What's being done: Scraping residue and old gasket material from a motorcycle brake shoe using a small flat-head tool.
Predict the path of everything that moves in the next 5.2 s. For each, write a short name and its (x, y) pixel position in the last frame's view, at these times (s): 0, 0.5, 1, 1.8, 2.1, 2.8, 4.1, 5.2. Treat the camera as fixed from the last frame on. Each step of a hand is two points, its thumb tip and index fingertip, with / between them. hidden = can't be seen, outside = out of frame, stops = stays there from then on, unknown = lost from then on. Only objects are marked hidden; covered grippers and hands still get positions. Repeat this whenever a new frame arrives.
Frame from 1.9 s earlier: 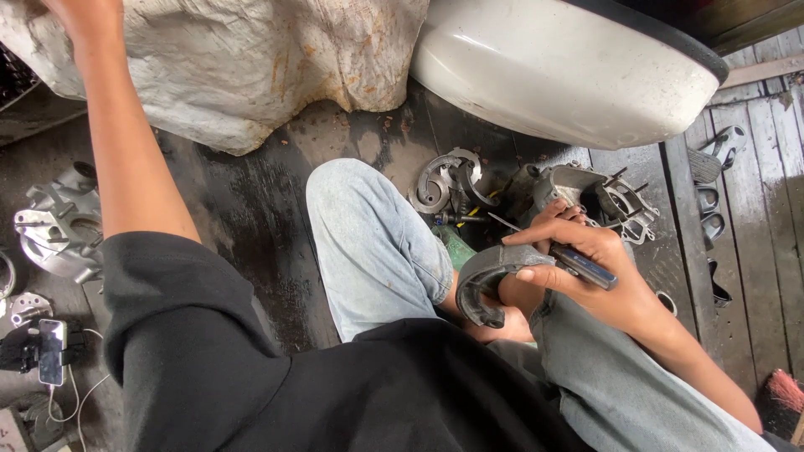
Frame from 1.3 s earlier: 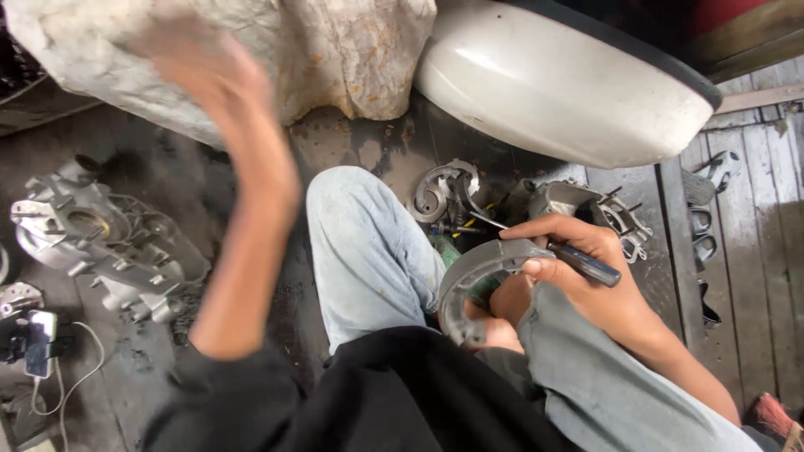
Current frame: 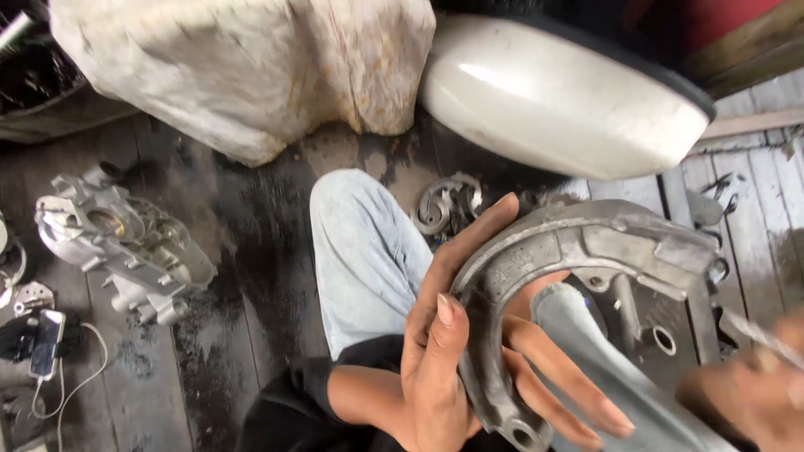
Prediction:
curved gray metal brake shoe: (521, 257) (533, 251) (540, 255) (527, 247) (530, 246) (519, 246) (520, 242) (528, 246)
small flat-head screwdriver with dark blue handle: (781, 349) (629, 369) (636, 370) (627, 356) (630, 350) (612, 354) (628, 353) (633, 361)
left hand: (446, 298)/(499, 214) (481, 275)/(530, 214) (485, 284)/(530, 222) (478, 274)/(521, 224) (482, 271)/(521, 222) (476, 269)/(515, 219) (479, 272)/(513, 215) (485, 273)/(524, 222)
right hand: (774, 347)/(773, 360) (643, 415)/(594, 362) (642, 403)/(590, 351) (635, 380)/(582, 338) (647, 377)/(596, 329) (617, 377)/(577, 336) (616, 384)/(586, 331) (626, 398)/(592, 341)

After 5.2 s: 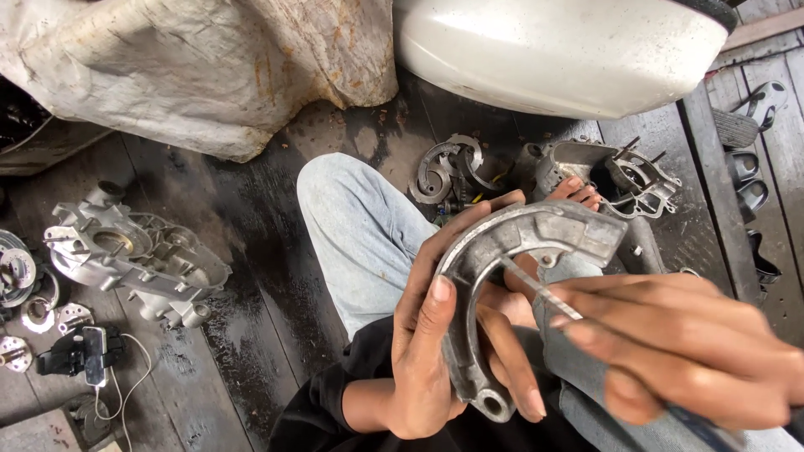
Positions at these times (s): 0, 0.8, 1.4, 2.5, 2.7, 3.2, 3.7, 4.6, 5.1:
curved gray metal brake shoe: (487, 242) (483, 242) (480, 243) (475, 254) (476, 254) (502, 266) (518, 257) (488, 271) (482, 274)
small flat-head screwdriver with dark blue handle: (621, 354) (614, 350) (613, 341) (600, 338) (604, 343) (643, 362) (644, 359) (612, 363) (582, 377)
left hand: (439, 281)/(485, 213) (435, 282)/(481, 209) (433, 285)/(483, 209) (432, 300)/(476, 224) (455, 297)/(480, 223) (459, 294)/(499, 240) (493, 292)/(494, 215) (482, 290)/(490, 225) (489, 290)/(490, 228)
right hand: (614, 397)/(576, 334) (605, 385)/(576, 327) (607, 375)/(579, 318) (568, 346)/(596, 326) (563, 340)/(581, 326) (635, 367)/(621, 332) (677, 443)/(626, 341) (565, 377)/(568, 336) (552, 393)/(570, 366)

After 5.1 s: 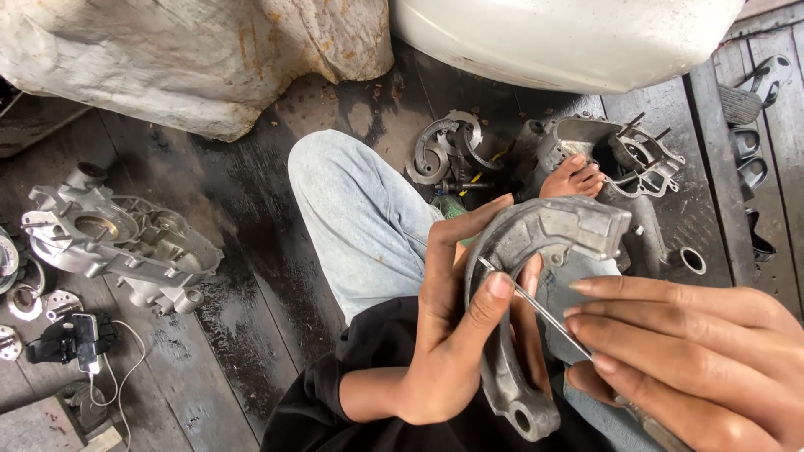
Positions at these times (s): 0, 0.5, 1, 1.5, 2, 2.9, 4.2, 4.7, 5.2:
curved gray metal brake shoe: (494, 261) (490, 261) (477, 269) (457, 270) (470, 273) (469, 269) (464, 263) (461, 262) (444, 255)
small flat-head screwdriver with dark blue handle: (603, 372) (643, 346) (624, 342) (602, 341) (599, 336) (596, 333) (611, 327) (635, 324) (633, 317)
left hand: (503, 279)/(502, 210) (505, 288)/(496, 205) (490, 274)/(496, 199) (475, 260)/(476, 197) (471, 260)/(483, 216) (466, 264)/(475, 214) (468, 272)/(452, 220) (471, 281)/(463, 229) (446, 266)/(463, 221)
right hand: (569, 387)/(592, 360) (614, 346)/(626, 324) (627, 334)/(584, 286) (599, 324)/(566, 281) (587, 323)/(569, 285) (614, 321)/(563, 284) (614, 311)/(573, 280) (649, 302)/(577, 266) (623, 303)/(578, 280)

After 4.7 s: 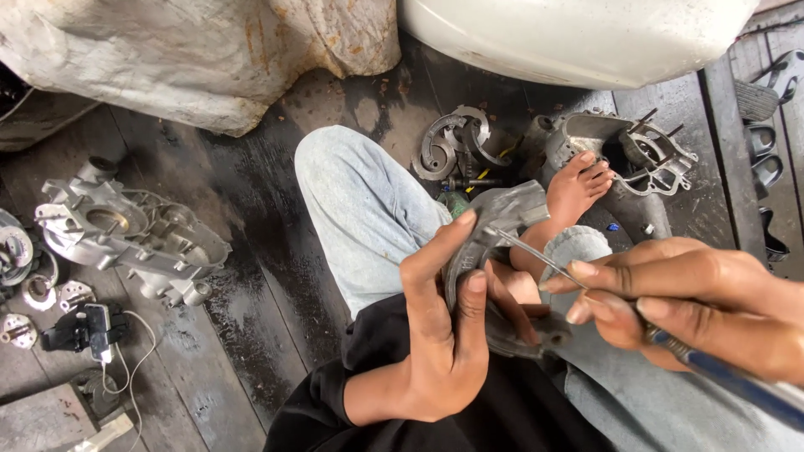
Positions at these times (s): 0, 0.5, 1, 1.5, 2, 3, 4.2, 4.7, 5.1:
curved gray metal brake shoe: (465, 264) (447, 256) (448, 273) (455, 276) (454, 273) (460, 287) (457, 311) (458, 338) (456, 319)
small flat-head screwdriver with dark blue handle: (641, 329) (639, 322) (636, 351) (637, 355) (614, 359) (624, 367) (611, 363) (619, 376) (603, 361)
left hand: (474, 283)/(467, 231) (449, 268)/(467, 222) (451, 287)/(475, 236) (461, 289)/(481, 236) (462, 290)/(458, 240) (479, 312)/(454, 255) (495, 332)/(435, 274) (422, 338)/(437, 324) (432, 313)/(446, 210)
right hand: (656, 307)/(583, 269) (629, 307)/(583, 283) (614, 329)/(582, 300) (620, 325)/(587, 302) (629, 348)/(575, 298) (602, 347)/(640, 358) (572, 335)/(580, 311) (595, 370)/(561, 320) (589, 347)/(557, 309)

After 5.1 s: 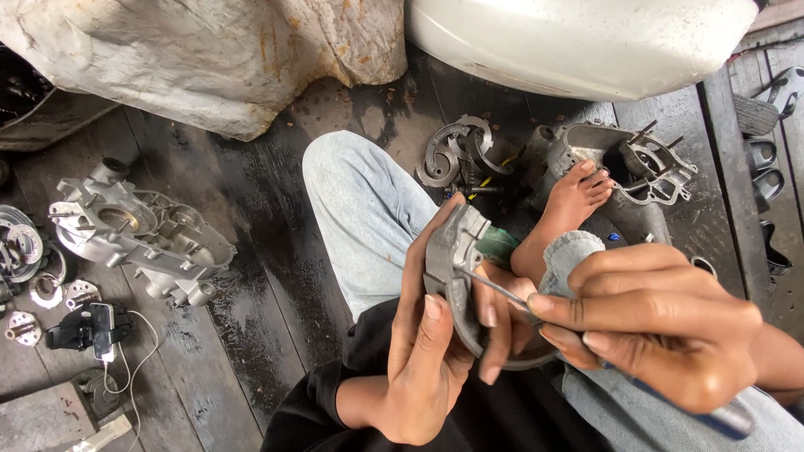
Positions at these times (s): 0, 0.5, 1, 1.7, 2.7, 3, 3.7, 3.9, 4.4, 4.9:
curved gray metal brake shoe: (457, 308) (448, 295) (436, 284) (431, 283) (445, 307) (447, 299) (439, 324) (443, 324) (444, 315) (446, 322)
small flat-head screwdriver with dark blue handle: (597, 349) (580, 341) (566, 340) (564, 341) (581, 364) (590, 353) (576, 351) (573, 354) (584, 346) (597, 346)
left hand: (434, 299)/(449, 206) (429, 306)/(442, 209) (477, 287)/(448, 201) (459, 273)/(459, 210) (475, 306)/(481, 241) (455, 301)/(473, 230) (418, 256)/(492, 225) (421, 258)/(494, 220) (426, 257)/(494, 216) (436, 259)/(505, 228)
right hand: (584, 336)/(553, 300) (582, 329)/(552, 296) (576, 325)/(570, 320) (560, 337)/(624, 367) (552, 349)/(543, 312) (565, 334)/(585, 318) (548, 330)/(541, 306) (564, 337)/(539, 305) (537, 327)/(568, 319) (555, 328)/(547, 303)

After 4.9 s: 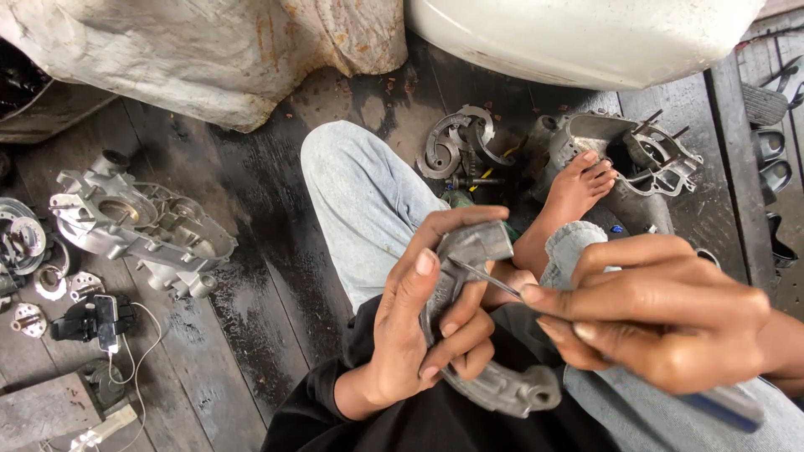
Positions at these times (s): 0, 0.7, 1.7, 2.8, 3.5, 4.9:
curved gray metal brake shoe: (438, 311) (433, 335) (441, 332) (444, 333) (441, 337) (432, 304)
small flat-head screwdriver with dark blue handle: (593, 335) (584, 345) (586, 353) (594, 351) (594, 353) (561, 350)
left hand: (427, 247)/(500, 215) (418, 257)/(493, 218) (424, 253)/(502, 216) (432, 247)/(510, 213) (430, 250)/(509, 220) (460, 293)/(473, 220)
right hand: (550, 318)/(542, 292) (546, 323)/(538, 288) (550, 330)/(564, 315) (556, 325)/(570, 300) (569, 336)/(550, 304) (537, 343)/(535, 315)

